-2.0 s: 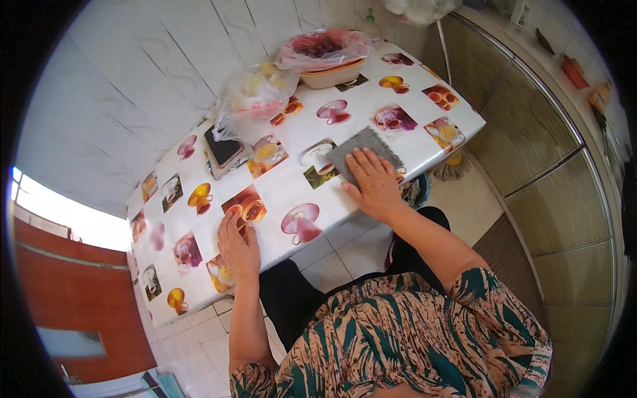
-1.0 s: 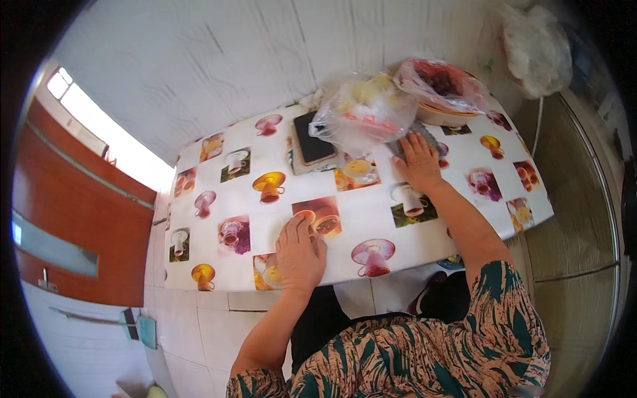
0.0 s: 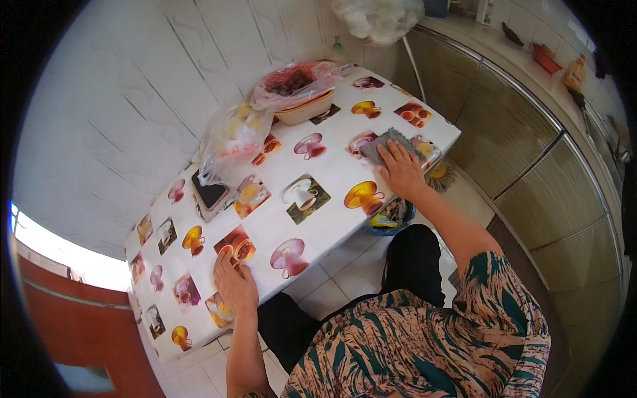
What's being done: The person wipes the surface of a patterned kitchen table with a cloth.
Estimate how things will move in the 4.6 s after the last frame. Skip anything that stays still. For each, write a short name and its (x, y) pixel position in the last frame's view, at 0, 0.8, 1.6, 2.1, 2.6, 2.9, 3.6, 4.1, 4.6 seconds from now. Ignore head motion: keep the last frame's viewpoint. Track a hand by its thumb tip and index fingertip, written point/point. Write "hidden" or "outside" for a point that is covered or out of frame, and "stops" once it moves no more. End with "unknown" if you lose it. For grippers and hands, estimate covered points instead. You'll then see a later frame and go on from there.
gray cleaning cloth: (392, 150) (398, 144) (427, 139) (313, 166) (408, 111) (435, 137) (378, 90) (383, 116) (376, 179)
left hand: (241, 264)/(226, 252) (235, 263)/(224, 253) (322, 200)/(303, 185) (317, 206)/(297, 191) (319, 207)/(297, 191) (317, 208)/(295, 192) (323, 213)/(296, 195) (322, 209)/(296, 192) (321, 195)/(295, 182)
right hand: (376, 170)/(378, 148) (382, 164)/(381, 144) (416, 155)/(417, 138) (310, 191)/(301, 168) (397, 127)/(398, 111) (424, 155)/(426, 135) (360, 108)/(364, 92) (374, 138)/(371, 119) (366, 210)/(361, 183)

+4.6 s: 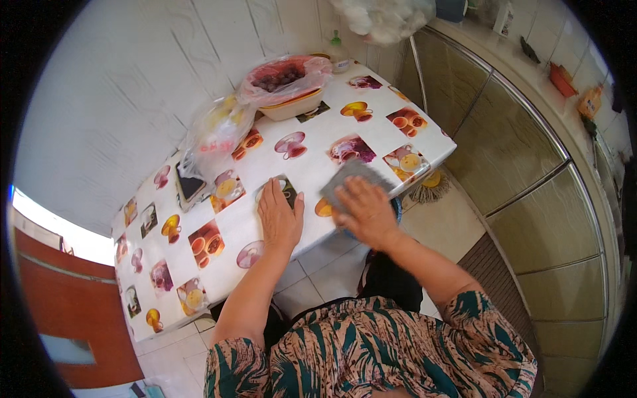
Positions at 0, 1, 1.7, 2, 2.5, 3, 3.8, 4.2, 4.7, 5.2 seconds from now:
gray cleaning cloth: (356, 187) (310, 158) (277, 144) (286, 174) (312, 202) (296, 229) (251, 244) (254, 236) (151, 313) (198, 275)
left hand: (297, 197)/(273, 181) (201, 278)/(194, 268) (201, 281)/(200, 274) (201, 278)/(199, 270) (197, 277)/(196, 269) (214, 299)/(213, 289) (252, 267)/(244, 248) (285, 238)/(266, 216) (162, 300)/(147, 295) (228, 265)/(207, 247)
right hand: (343, 218)/(340, 189) (301, 183)/(301, 157) (268, 165)/(271, 142) (287, 199)/(282, 171) (318, 220)/(307, 199) (297, 252)/(286, 226) (296, 194)/(303, 175) (310, 193)/(318, 173) stops

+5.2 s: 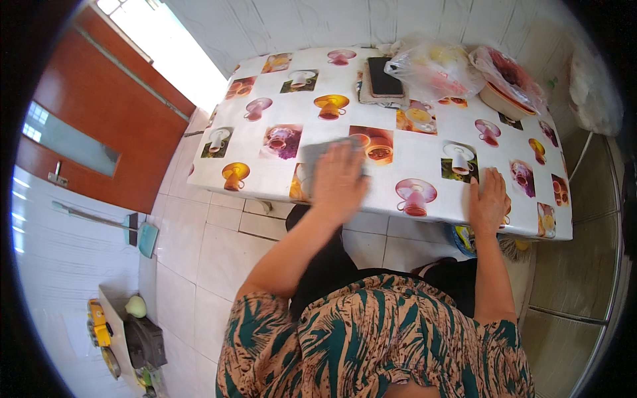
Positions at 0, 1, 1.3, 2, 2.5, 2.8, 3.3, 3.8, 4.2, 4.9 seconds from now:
gray cleaning cloth: (330, 165) (206, 162) (204, 155) (310, 147) (420, 180) (314, 167) (272, 126) (331, 95) (340, 71) (240, 78)
left hand: (367, 178)/(358, 148) (222, 155)/(205, 150) (213, 150)/(196, 150) (319, 160)/(312, 134) (423, 197)/(431, 173) (323, 178)/(313, 149) (291, 130)/(275, 114) (346, 97)/(336, 80) (354, 73)/(344, 59) (252, 73)/(237, 70)
right hand: (476, 183)/(491, 171) (483, 188)/(495, 174) (478, 188)/(493, 175) (465, 180)/(483, 171) (466, 175)/(480, 167) (468, 180)/(482, 172) (475, 191)/(488, 178) (481, 198)/(493, 182) (484, 204)/(494, 186) (490, 210)/(498, 189)

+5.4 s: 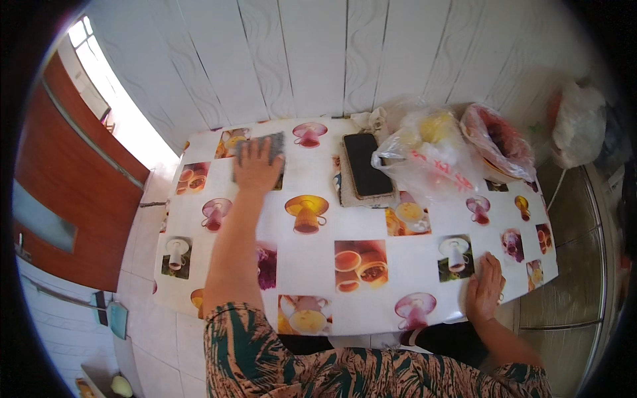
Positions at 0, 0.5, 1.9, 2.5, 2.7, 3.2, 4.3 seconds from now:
gray cleaning cloth: (259, 155) (306, 217) (170, 262) (216, 277) (317, 284) (418, 283) (520, 266)
left hand: (280, 157)/(267, 139) (325, 232)/(312, 203) (186, 258)/(164, 250) (240, 282)/(212, 264) (342, 290)/(323, 261) (403, 281)/(385, 248) (323, 273)/(307, 254)
right hand: (477, 280)/(485, 260) (469, 268)/(481, 252) (474, 261)/(483, 245) (471, 262)/(481, 247) (470, 262)/(482, 247) (469, 267)/(475, 255) (505, 272)/(520, 256)

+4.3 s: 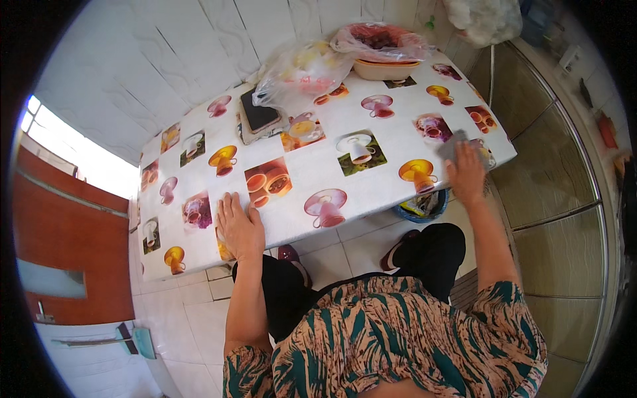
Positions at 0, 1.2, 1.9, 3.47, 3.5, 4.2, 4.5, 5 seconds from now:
gray cleaning cloth: (462, 152) (376, 101) (442, 148) (481, 156) (487, 155) (430, 181) (483, 158) (490, 157)
left hand: (250, 207)/(233, 195) (243, 213)/(230, 204) (243, 208)/(227, 200) (231, 205)/(218, 199) (231, 204)/(218, 198) (232, 206)/(218, 198) stops
right hand: (447, 164)/(459, 143) (361, 113)/(365, 93) (423, 164)/(432, 139) (463, 161)/(478, 149) (471, 157)/(488, 148) (411, 195)/(438, 179) (466, 159)/(491, 158) (476, 159)/(498, 154)

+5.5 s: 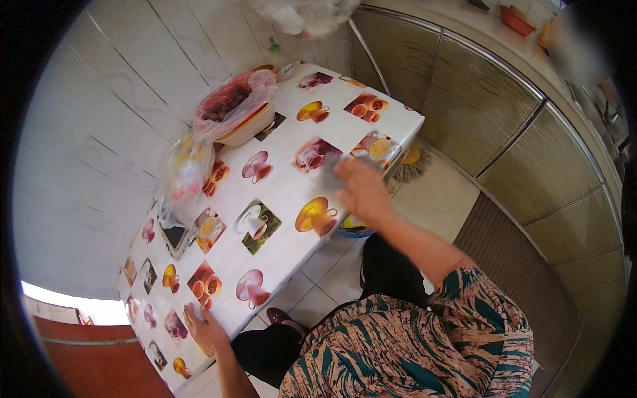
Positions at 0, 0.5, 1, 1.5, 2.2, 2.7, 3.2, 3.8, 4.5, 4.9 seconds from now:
gray cleaning cloth: (348, 173) (310, 160) (270, 163) (301, 103) (379, 97) (328, 186) (299, 215) (261, 215) (321, 134) (249, 156)
right hand: (340, 195)/(340, 169) (300, 185)/(297, 162) (267, 185)/(256, 165) (285, 118)/(282, 103) (369, 106)/(372, 90) (316, 211)/(311, 182) (298, 238)/(283, 216) (259, 242)/(243, 219) (311, 153)/(313, 128) (238, 179)/(233, 157)

